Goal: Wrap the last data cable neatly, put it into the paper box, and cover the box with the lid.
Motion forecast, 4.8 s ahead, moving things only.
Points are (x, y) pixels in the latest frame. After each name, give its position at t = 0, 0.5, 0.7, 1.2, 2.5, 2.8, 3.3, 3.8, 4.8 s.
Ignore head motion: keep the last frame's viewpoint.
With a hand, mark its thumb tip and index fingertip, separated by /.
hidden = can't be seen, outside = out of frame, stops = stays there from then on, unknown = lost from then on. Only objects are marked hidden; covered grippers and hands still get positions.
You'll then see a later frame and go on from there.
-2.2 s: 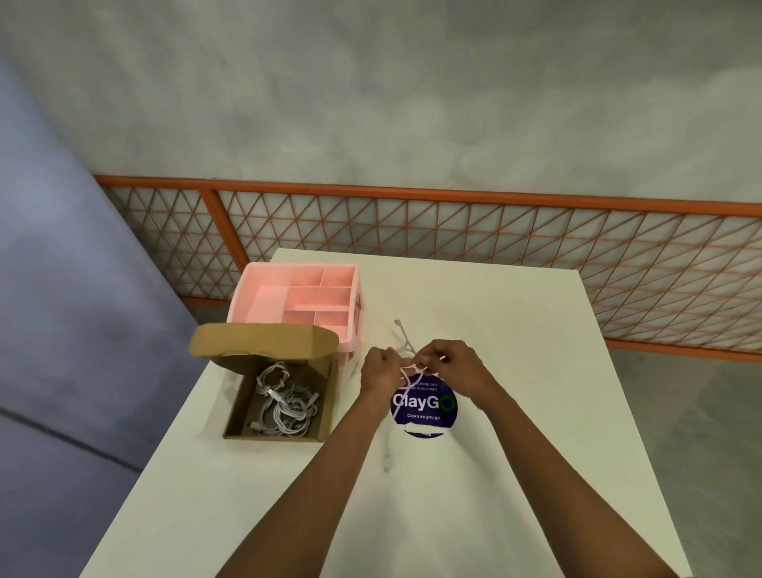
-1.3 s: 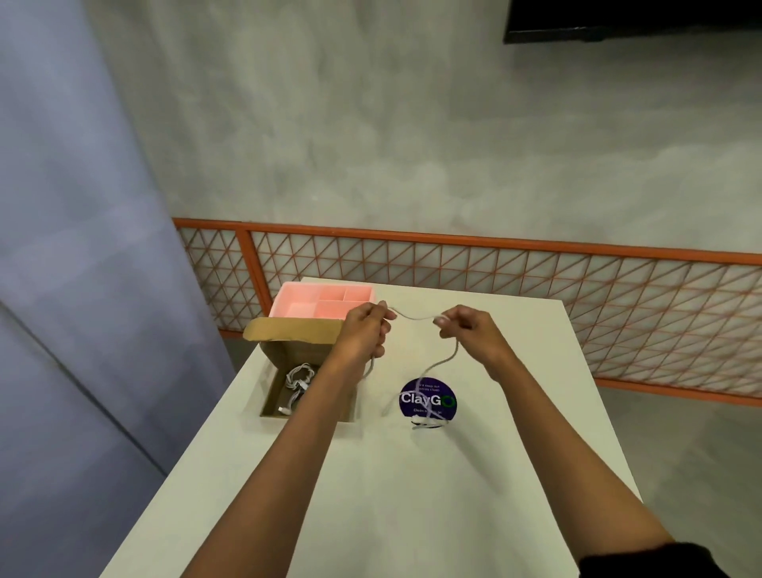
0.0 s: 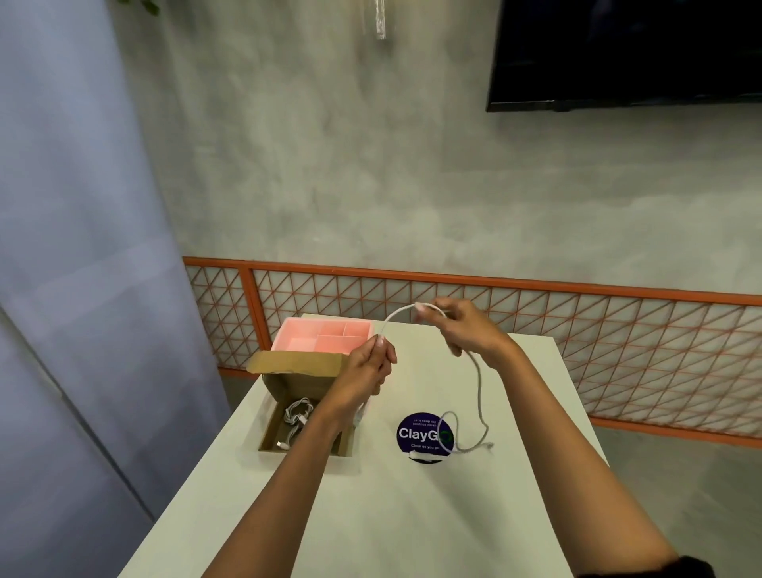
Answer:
white data cable: (479, 375) (446, 395) (447, 410) (448, 423) (445, 390) (439, 389) (406, 390) (393, 384) (395, 368)
left hand: (385, 337)/(396, 362) (391, 351)/(394, 375) (380, 329)/(407, 343) (360, 322)/(385, 319) (380, 341)/(376, 363) (382, 339)/(383, 359) (376, 320)/(391, 311) (393, 343)/(401, 336) (388, 354)/(383, 372)
right hand: (416, 305)/(415, 321) (401, 319)/(403, 324) (396, 318)/(399, 344) (375, 391)/(382, 420) (400, 324)/(404, 334) (406, 319)/(406, 330) (388, 385)/(389, 402) (391, 371)/(408, 394) (404, 347)/(420, 355)

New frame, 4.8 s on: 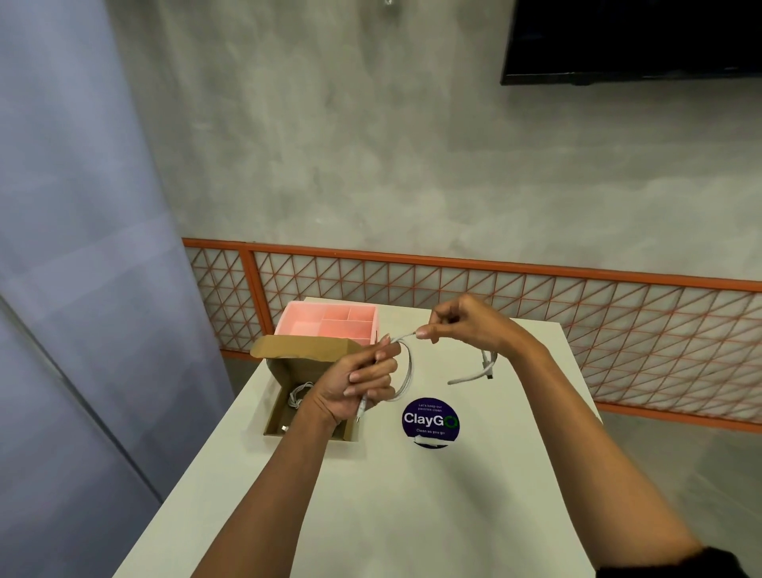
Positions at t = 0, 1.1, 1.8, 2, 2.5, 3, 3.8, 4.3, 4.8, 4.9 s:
white data cable: (406, 355) (396, 362) (407, 368) (404, 383) (400, 372) (408, 377) (408, 362) (406, 342) (405, 329) (405, 325)
left hand: (400, 341)/(394, 359) (412, 327)/(424, 330) (405, 353)/(433, 360) (405, 361)/(427, 384) (400, 352)/(395, 369) (408, 347)/(403, 364) (407, 333)/(400, 354) (379, 311)/(400, 330) (387, 294)/(392, 315) (387, 290)/(393, 312)
right hand: (415, 333)/(431, 341) (405, 369)/(441, 400) (474, 260)/(491, 291) (474, 263)/(481, 292) (461, 297)/(464, 325) (411, 336)/(407, 345) (415, 329)/(407, 351) (412, 314)/(420, 339) (429, 344)/(422, 351) (426, 371)/(423, 373)

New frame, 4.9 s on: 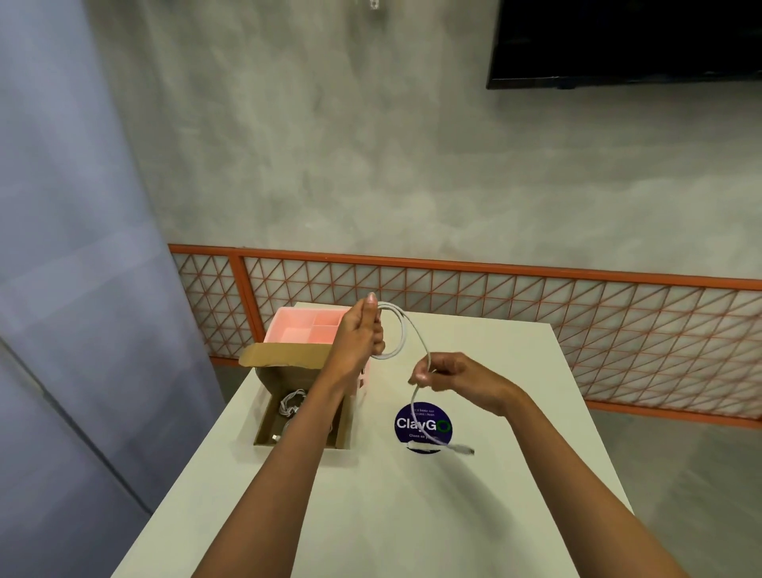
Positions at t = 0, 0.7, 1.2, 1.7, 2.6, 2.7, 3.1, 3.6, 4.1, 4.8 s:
white data cable: (394, 331) (399, 340) (397, 340) (385, 348) (375, 352) (373, 354) (378, 351) (378, 346) (387, 349) (376, 352)
left hand: (376, 296)/(382, 318) (391, 310)/(397, 327) (381, 312)/(391, 327) (374, 327)/(379, 343) (367, 316)/(374, 334) (372, 321)/(375, 335) (375, 323)/(378, 337) (390, 324)/(388, 331) (395, 328)/(392, 336) (385, 333)/(380, 342)
right hand: (417, 377)/(413, 380) (449, 295)/(454, 299) (399, 323)/(391, 343) (397, 292)/(399, 301) (384, 351)/(393, 356) (379, 349)/(383, 353) (396, 321)/(394, 333) (478, 280)/(462, 315) (424, 342)/(416, 342) (384, 357)/(388, 351)

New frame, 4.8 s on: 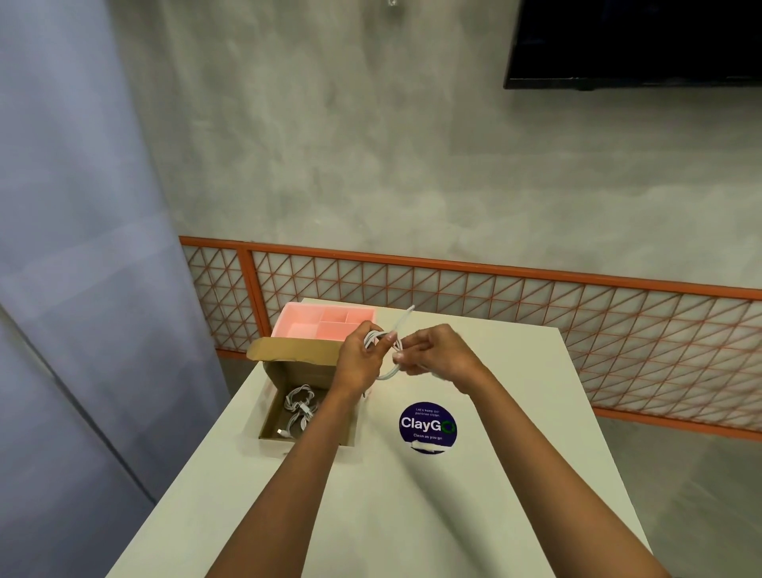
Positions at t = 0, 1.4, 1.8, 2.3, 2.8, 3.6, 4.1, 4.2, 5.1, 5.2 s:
white data cable: (385, 350) (382, 341) (384, 342) (383, 344) (374, 341) (354, 323) (365, 321) (366, 320) (377, 323) (375, 323)
left hand: (394, 332)/(389, 340) (404, 325)/(396, 324) (402, 327)/(394, 328) (397, 332)/(391, 329) (389, 327)/(382, 325) (359, 302)/(352, 305) (344, 296)/(360, 313) (339, 301)/(359, 312) (391, 318)/(383, 301) (389, 320)/(378, 302)
right hand: (393, 355)/(396, 350) (498, 259)/(485, 268) (429, 363)/(431, 366) (408, 334)/(409, 335) (383, 340)/(374, 347) (410, 268)/(401, 293) (464, 246)/(453, 267) (479, 246)/(468, 263) (493, 266)/(484, 279) (484, 284)/(473, 296)

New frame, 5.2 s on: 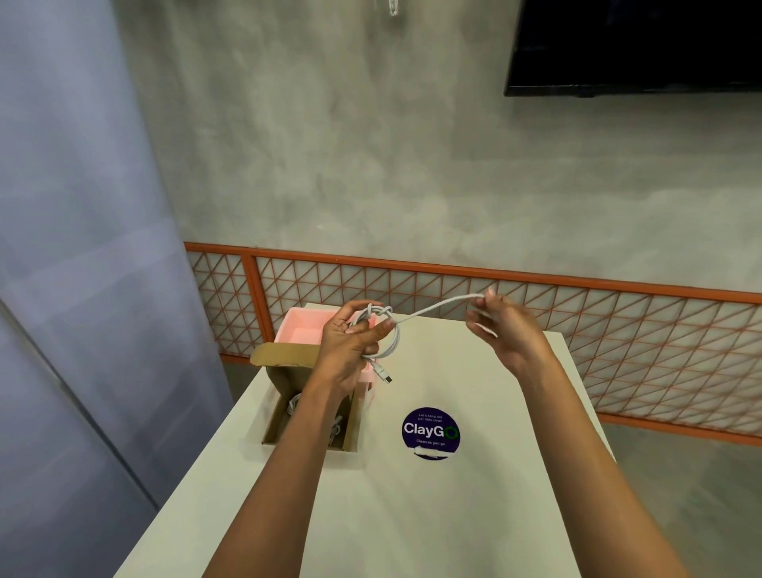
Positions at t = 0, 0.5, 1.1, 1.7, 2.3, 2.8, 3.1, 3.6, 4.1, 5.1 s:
white data cable: (377, 329) (376, 338) (377, 340) (364, 339) (346, 332) (351, 334) (354, 328) (360, 328) (383, 328) (383, 332)
left hand: (391, 326)/(380, 307) (388, 330)/(373, 315) (390, 332)/(377, 319) (381, 324)/(361, 315) (358, 316)/(340, 310) (361, 315)/(344, 311) (367, 318)/(347, 306) (382, 324)/(356, 306) (375, 308)/(377, 313) (398, 327)/(386, 317)
right hand: (485, 290)/(474, 301) (423, 345)/(426, 344) (394, 337)/(396, 333) (391, 344)/(391, 335) (379, 306)/(388, 323) (393, 314)/(416, 319) (422, 352)/(432, 353) (400, 354)/(410, 354) (428, 315)/(423, 314) (389, 332)/(387, 334)

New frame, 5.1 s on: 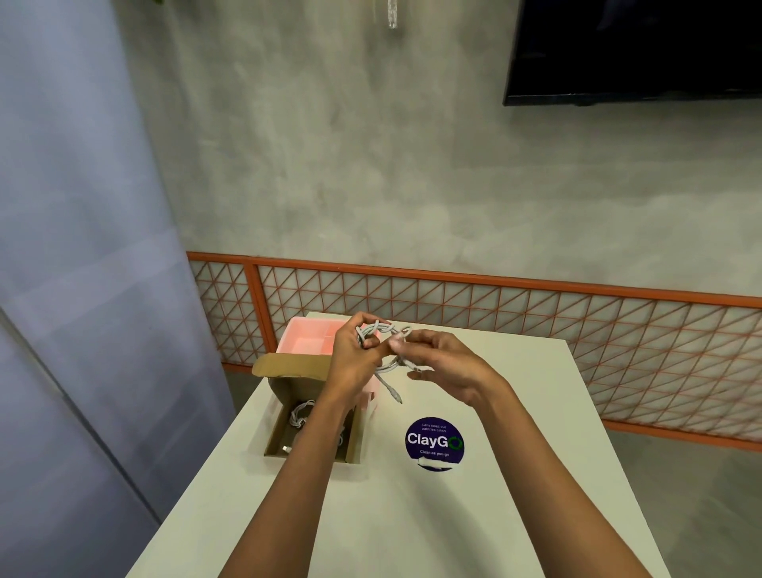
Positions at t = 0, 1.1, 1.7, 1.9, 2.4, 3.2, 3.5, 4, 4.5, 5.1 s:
white data cable: (385, 343) (373, 331) (382, 333) (388, 335) (396, 331) (391, 337) (395, 338) (391, 339) (400, 339) (395, 325)
left hand: (400, 338)/(388, 328) (391, 316)/(376, 309) (398, 319)/(383, 312) (388, 309)/(388, 310) (385, 318)/(384, 310) (395, 331)/(382, 321) (388, 325)/(388, 319) (385, 323)/(385, 313) (394, 321)/(390, 310) (384, 311)/(379, 300)
right hand: (391, 343)/(389, 345) (416, 362)/(408, 351) (390, 337)/(385, 346) (399, 337)/(386, 341) (402, 339)/(394, 334) (393, 344)/(400, 333) (405, 328)/(400, 329) (405, 338)/(391, 337) (392, 375)/(390, 367) (393, 351)/(423, 333)

